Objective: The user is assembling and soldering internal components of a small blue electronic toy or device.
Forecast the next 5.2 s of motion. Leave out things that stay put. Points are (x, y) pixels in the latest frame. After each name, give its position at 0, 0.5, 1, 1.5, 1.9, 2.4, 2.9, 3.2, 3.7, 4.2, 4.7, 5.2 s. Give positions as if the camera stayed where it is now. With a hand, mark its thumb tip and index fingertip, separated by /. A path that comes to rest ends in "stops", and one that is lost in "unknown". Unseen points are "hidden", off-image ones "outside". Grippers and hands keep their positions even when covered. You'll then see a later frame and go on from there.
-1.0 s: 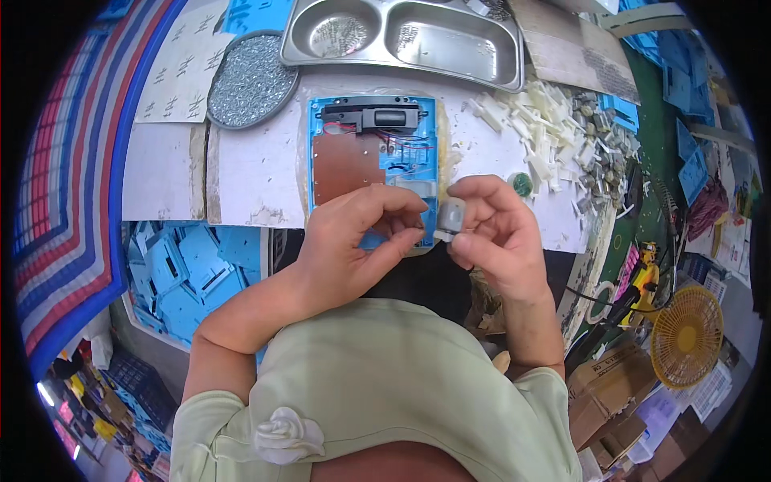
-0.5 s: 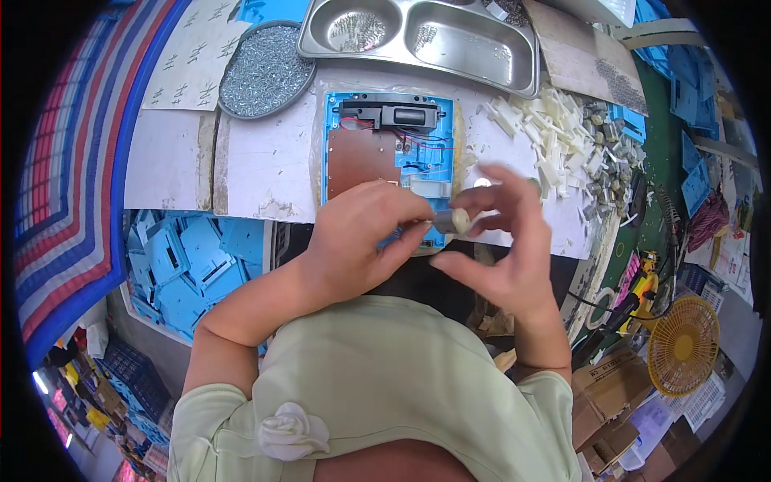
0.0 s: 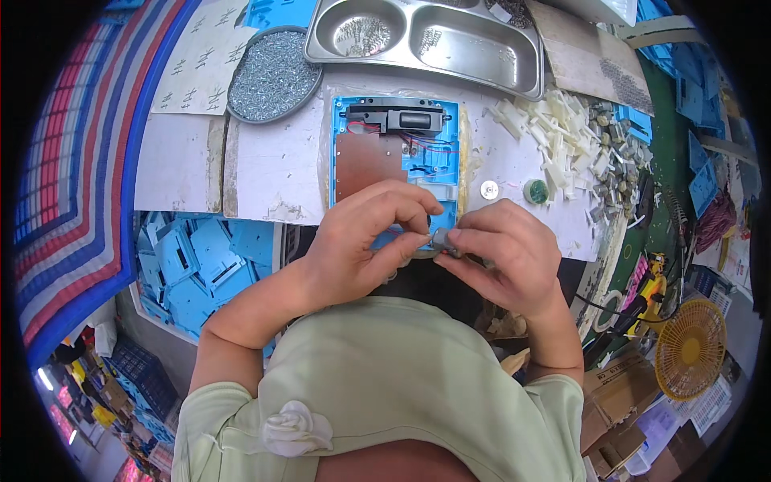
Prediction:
small silver motor with white pulley: (445, 240) (455, 234) (452, 176) (437, 163) (444, 158) (435, 159) (429, 162) (440, 158) stops
thin red wire: (364, 127) (364, 127) (364, 127) (364, 127) (378, 131) (394, 137) (353, 129) hidden hidden hidden (319, 124) (319, 124)
thin blue wire: (428, 142) (428, 142) (428, 142) (428, 142) (428, 142) (413, 138) (406, 137) (426, 141) (428, 130) (395, 136) (421, 147) (432, 144)
left hand: (420, 238)/(420, 225) (415, 227)/(420, 208) (397, 216)/(415, 202) (388, 194)/(395, 176) (429, 154)/(428, 139) (378, 152)/(377, 145) (347, 141)/(341, 137) (415, 163)/(415, 151) (410, 151)/(410, 141) (371, 149)/(369, 140) (395, 167)/(404, 132) (412, 153)/(416, 149)
right hand: (441, 255)/(456, 233) (461, 242)/(474, 230) (464, 187)/(472, 164) (445, 167)/(451, 146) (463, 158)/(466, 139) (434, 160)/(434, 139) (434, 156)/(439, 143) (445, 145)/(449, 140) (448, 140)/(448, 139) (419, 153)/(424, 142) (432, 161)/(450, 158) (431, 162)/(445, 154)

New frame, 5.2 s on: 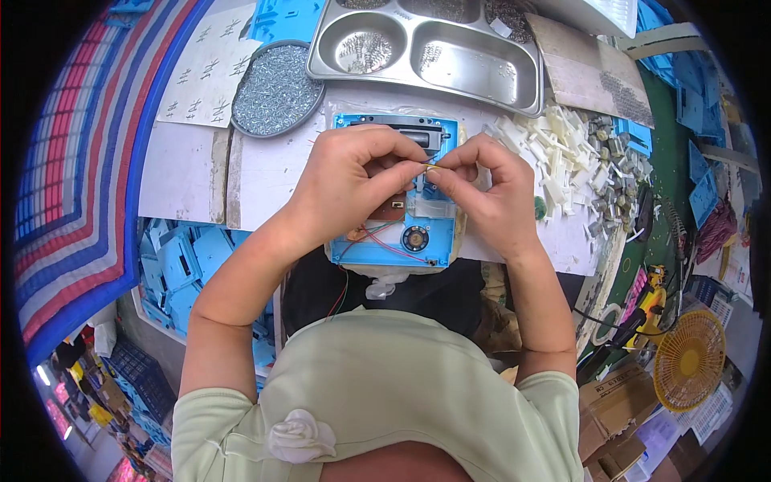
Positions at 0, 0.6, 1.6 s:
black-handled soldering iron: (681, 264) (681, 264) (527, 222)
right hand: (430, 179)/(444, 171) (677, 273)/(670, 271) (517, 242)/(529, 221)

